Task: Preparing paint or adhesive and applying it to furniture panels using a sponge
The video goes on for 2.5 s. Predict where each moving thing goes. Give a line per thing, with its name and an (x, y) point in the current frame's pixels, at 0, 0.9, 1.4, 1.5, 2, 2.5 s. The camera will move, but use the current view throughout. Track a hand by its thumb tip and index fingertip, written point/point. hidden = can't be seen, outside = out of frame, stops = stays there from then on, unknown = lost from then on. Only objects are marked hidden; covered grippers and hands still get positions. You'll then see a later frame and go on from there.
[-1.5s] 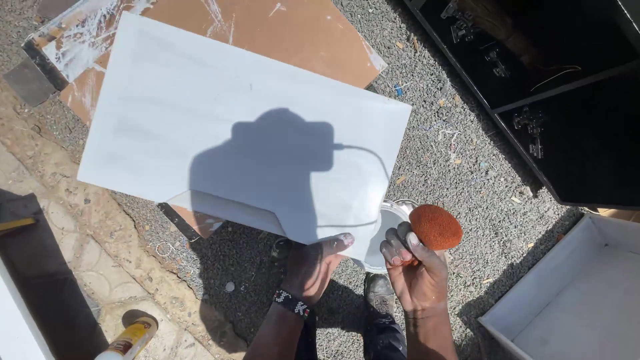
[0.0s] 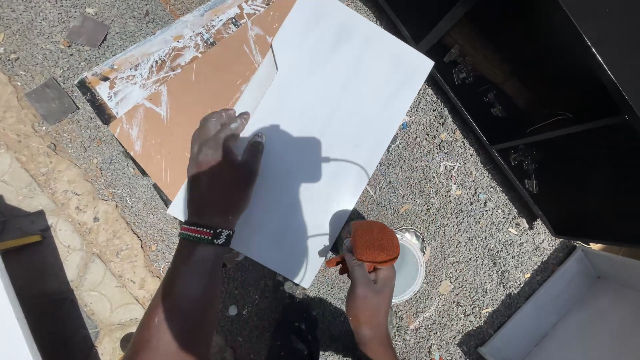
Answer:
orange sponge: (373, 244) (388, 247) (310, 296) (319, 324) (413, 317) outside
left hand: (252, 143)/(247, 124) (240, 184)/(195, 160) (250, 197)/(223, 166) (281, 216)/(251, 177) (353, 315)/(357, 311) outside
right hand: (343, 247)/(344, 236) (352, 256)/(352, 242) (289, 302)/(274, 316) (298, 317)/(291, 318) (388, 320)/(405, 307) outside

